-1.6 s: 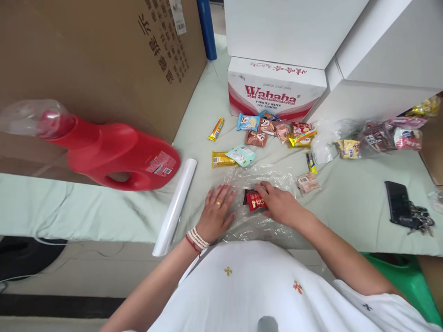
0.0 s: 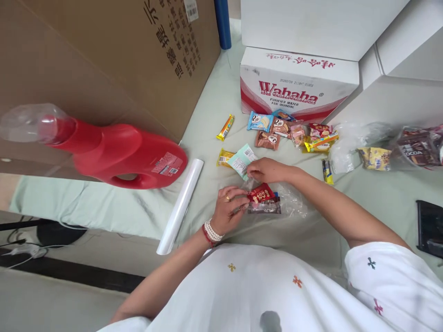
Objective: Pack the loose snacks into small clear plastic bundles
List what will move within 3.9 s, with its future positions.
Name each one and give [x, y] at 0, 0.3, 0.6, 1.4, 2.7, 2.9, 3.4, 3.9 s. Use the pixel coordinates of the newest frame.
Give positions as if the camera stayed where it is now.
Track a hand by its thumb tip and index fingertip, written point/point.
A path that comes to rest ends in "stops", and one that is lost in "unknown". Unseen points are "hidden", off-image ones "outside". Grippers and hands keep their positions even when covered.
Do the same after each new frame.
bunch of red, brown and blue snack packets: [263, 199] [263, 199] [264, 200] [257, 195] [268, 192] [270, 194] [268, 191] [276, 192]
left hand: [246, 204]/[250, 203] [251, 191]/[244, 180] [255, 188]/[246, 177] [243, 194]/[242, 191] [266, 192]/[268, 186] [267, 197]/[270, 193] [264, 189]/[263, 178] [280, 220]/[287, 209]
right hand: [249, 176]/[252, 181] [250, 171]/[255, 180] [251, 169]/[257, 180] [257, 208]/[244, 201] [285, 211]/[287, 209] [282, 202]/[280, 199] [275, 197]/[275, 193] [283, 204]/[279, 193]

